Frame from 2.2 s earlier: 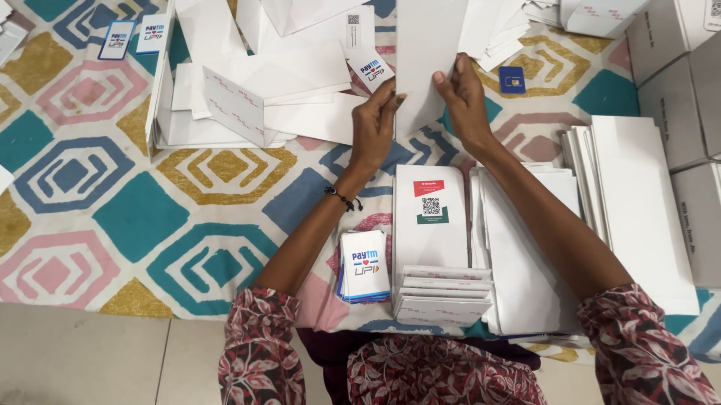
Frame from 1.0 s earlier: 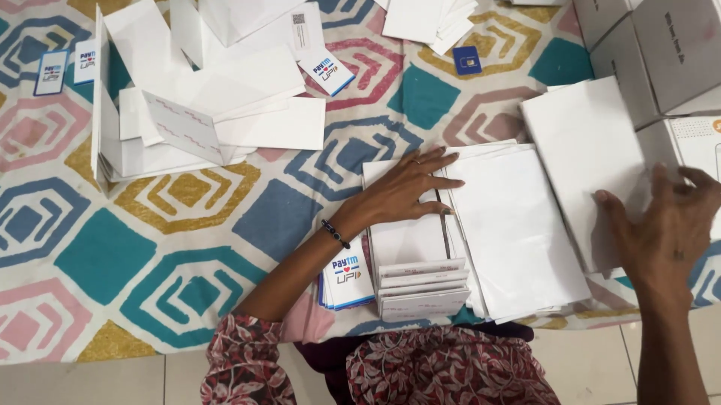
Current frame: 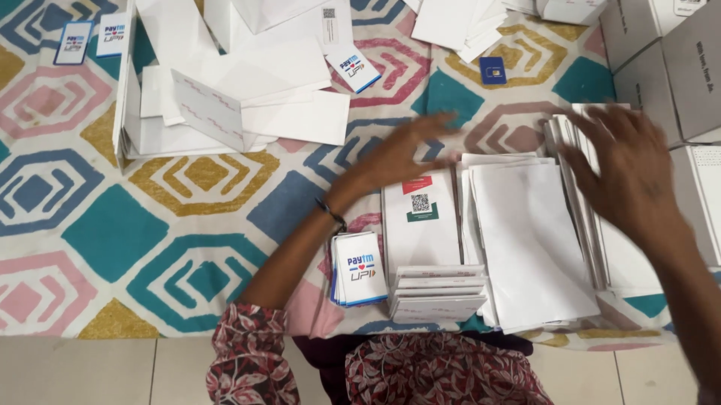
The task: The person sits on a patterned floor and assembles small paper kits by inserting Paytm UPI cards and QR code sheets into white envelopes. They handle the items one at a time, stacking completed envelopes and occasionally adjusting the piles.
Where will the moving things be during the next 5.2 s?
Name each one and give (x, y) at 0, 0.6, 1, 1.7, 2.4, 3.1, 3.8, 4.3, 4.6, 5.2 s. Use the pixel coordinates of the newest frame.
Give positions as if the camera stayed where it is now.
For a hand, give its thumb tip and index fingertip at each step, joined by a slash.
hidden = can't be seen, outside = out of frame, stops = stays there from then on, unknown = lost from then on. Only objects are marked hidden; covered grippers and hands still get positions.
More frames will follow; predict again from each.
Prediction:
long white envelope: hidden (447, 4) (437, 34) (457, 61) (371, 71) (365, 78) (369, 77) (369, 72) stops
long white envelope: hidden hidden hidden hidden (441, 3) (441, 3) (443, 56) (473, 63) (469, 31) (499, 3)
left hand: (451, 170)/(459, 135) (402, 119)/(399, 93) (399, 116)/(397, 90) (396, 120)/(397, 97) (372, 93)/(368, 74) (366, 92)/(364, 80) (351, 81)/(358, 74) stops
right hand: (566, 151)/(582, 126) (430, 57)/(424, 36) (446, 50)/(427, 10) (446, 91)/(439, 35) (389, 46)/(386, 50) (423, 77)/(407, 47) (440, 88)/(440, 46) (475, 92)/(487, 38) (495, 28)/outside (504, 31)/(512, 22)

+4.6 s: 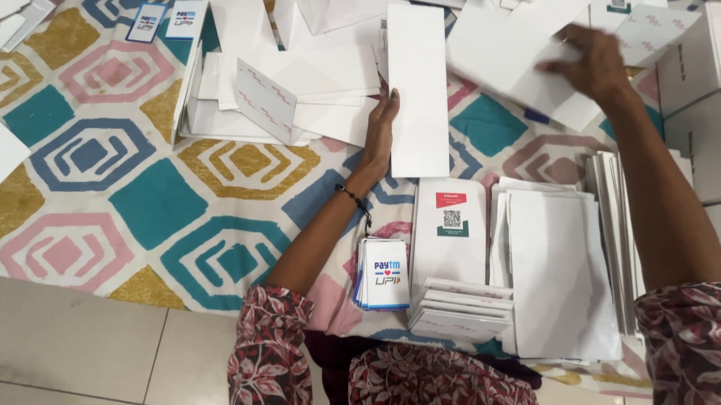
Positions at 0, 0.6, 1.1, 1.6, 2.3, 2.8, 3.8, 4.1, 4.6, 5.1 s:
long white envelope: (418, 90) (418, 92) (417, 59) (445, 64) (460, 69) (492, 71) hidden hidden hidden hidden
long white envelope: (520, 70) (558, 48) (609, 109) (566, 75) (516, 74) (515, 71) (701, 191) (656, 181) stops
left hand: (396, 97)/(402, 91) (398, 99)/(401, 94) (396, 84)/(408, 81) (418, 99)/(425, 90) (447, 116)/(456, 95) (439, 120)/(436, 89) (447, 139)/(450, 137) stops
right hand: (543, 71)/(562, 43) (554, 75)/(562, 67) (627, 84)/(648, 65) (615, 69)/(636, 38) (546, 41)/(593, 17) (484, 112)/(497, 88) (664, 269)/(675, 249) (621, 238)/(652, 213) (585, 179)/(616, 164) (515, 103)/(505, 79)

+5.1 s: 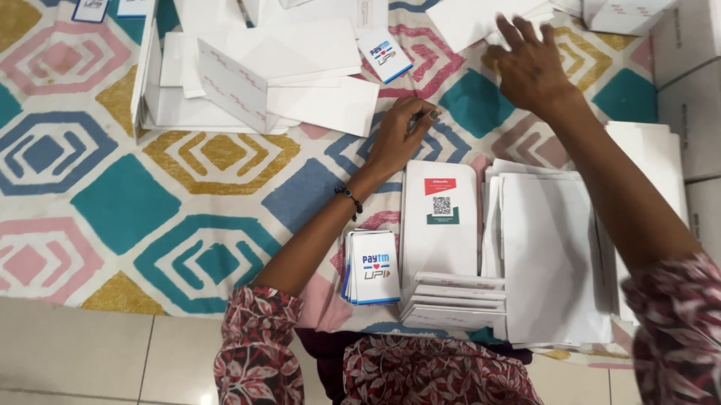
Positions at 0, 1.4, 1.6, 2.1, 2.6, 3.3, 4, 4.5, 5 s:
long white envelope: (473, 17) (510, 57) (524, 63) (466, 72) (395, 49) (394, 44) (402, 48) (404, 47) (415, 44)
long white envelope: hidden hidden hidden hidden hidden (508, 1) (498, 21) (564, 2) (539, 34)
fanned bunch of white envelopes: hidden (497, 7) (497, 7) (497, 7) (497, 7) (490, 10) (477, 44) (481, 53) (481, 53)
left hand: (435, 115)/(438, 112) (431, 112)/(432, 108) (430, 111)/(428, 96) (413, 102)/(415, 78) (399, 96)/(394, 82) (399, 96)/(395, 87) (403, 95)/(398, 83) (405, 94)/(402, 86) (411, 93)/(408, 85)
right hand: (505, 68)/(495, 42) (504, 88)/(530, 29) (518, 79)/(543, 30) (481, 49)/(480, 55) (531, 9)/outside (494, 22)/(529, 4) (480, 70)/(528, 38) (598, 44)/outside (569, 7)/outside

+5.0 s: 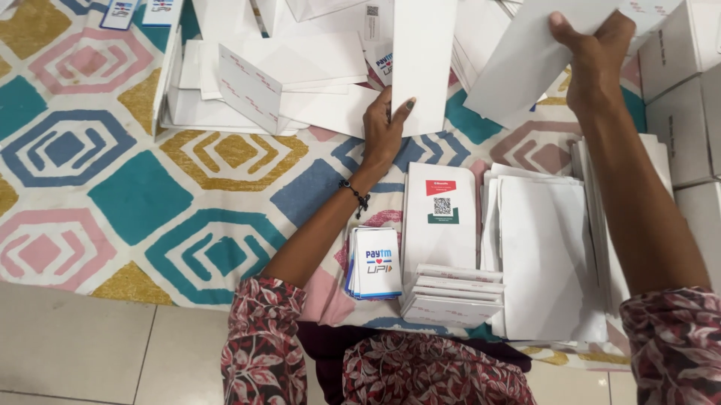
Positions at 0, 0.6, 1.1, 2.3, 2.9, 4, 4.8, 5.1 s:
long white envelope: (421, 54) (418, 49) (454, 55) hidden hidden hidden hidden hidden
long white envelope: (535, 51) (519, 48) (464, 56) (656, 224) (642, 224) (643, 231) stops
folded white card with pink print: (644, 17) (644, 17) (644, 17) hidden hidden (574, 49) (447, 271) (449, 280)
left hand: (415, 102)/(413, 95) (400, 96)/(401, 82) (419, 107)/(420, 87) (430, 117)/(433, 120) (430, 117)/(433, 123) (428, 121)/(433, 118) (425, 155)/(438, 130) (436, 167)/(451, 146)
right hand: (563, 26)/(593, 6) (552, 26)/outside (470, 63)/(485, 43) (675, 235)/(711, 213) (619, 236)/(647, 221) (600, 57)/(603, 41) (464, 270)/(441, 258) (460, 326)/(434, 270)

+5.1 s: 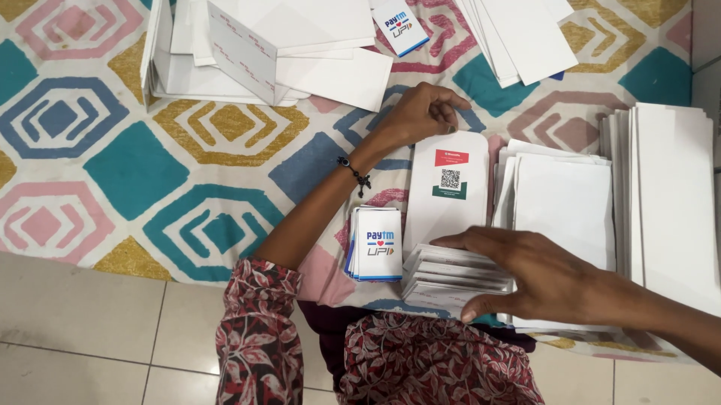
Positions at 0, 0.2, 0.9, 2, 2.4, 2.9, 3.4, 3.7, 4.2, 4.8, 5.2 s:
square QR code sheet: hidden hidden hidden hidden (474, 73) (503, 52) (499, 52) (456, 72) (433, 69) (431, 72) (448, 80)
square QR code sheet: hidden hidden hidden hidden hidden hidden (485, 24) (485, 24) (485, 28) (486, 35) (455, 72)
Paytm UPI card: hidden hidden hidden hidden (462, 105) (456, 78) (463, 58) stops
left hand: (449, 132)/(466, 109) (453, 134)/(469, 118) (461, 123)/(473, 111) (460, 116)/(471, 109) (450, 89)/(456, 86) (440, 88)/(445, 65) (438, 80)/(436, 67) (424, 69)/(429, 56) (417, 71)/(418, 53) (416, 70)/(422, 58) (430, 78)/(438, 74)
right hand: (465, 302)/(440, 244) (469, 296)/(439, 247) (517, 171)/(497, 148) outside (507, 73)/(504, 79) (515, 63)/(518, 74) (518, 59)/(528, 65) (495, 87)/(489, 86) (503, 95)/(486, 67) (505, 71)/(505, 61) (476, 92)/(481, 81)

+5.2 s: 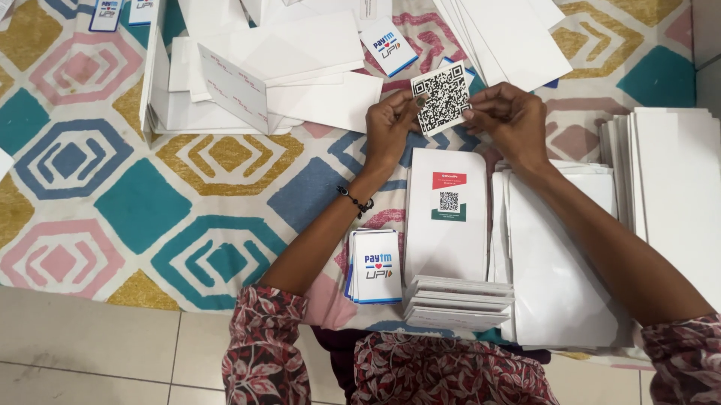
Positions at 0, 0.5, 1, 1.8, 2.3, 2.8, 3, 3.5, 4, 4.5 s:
square QR code sheet: (439, 101) (440, 119) (378, 244) hidden hidden hidden hidden hidden hidden hidden
square QR code sheet: (442, 97) (441, 114) (377, 242) (379, 253) stops
Paytm UPI card: (460, 70) (460, 70) (460, 70) (443, 94) (452, 66) (421, 104) (417, 101) (370, 103) (374, 111) (396, 123)
Paytm UPI card: (388, 46) (388, 46) (388, 46) (388, 46) (388, 46) (388, 46) (393, 47) (409, 46) (399, 111) (403, 132)
left hand: (421, 100)/(429, 95) (422, 103)/(424, 107) (354, 247)/(362, 247) (383, 165)/(396, 156) (398, 94)/(413, 91) (412, 102)/(413, 95) (408, 98)/(408, 94) (347, 77)/(381, 74) (379, 81)/(414, 73) (411, 108)/(425, 110)
right hand: (468, 111)/(472, 100) (459, 115)/(467, 114) (409, 256)/(401, 244) (432, 118)/(450, 75) (456, 75)/(449, 68) (420, 57)/(420, 36) (401, 66)/(416, 32) (428, 61)/(436, 51) (407, 157)/(399, 140) (403, 175)/(411, 95)

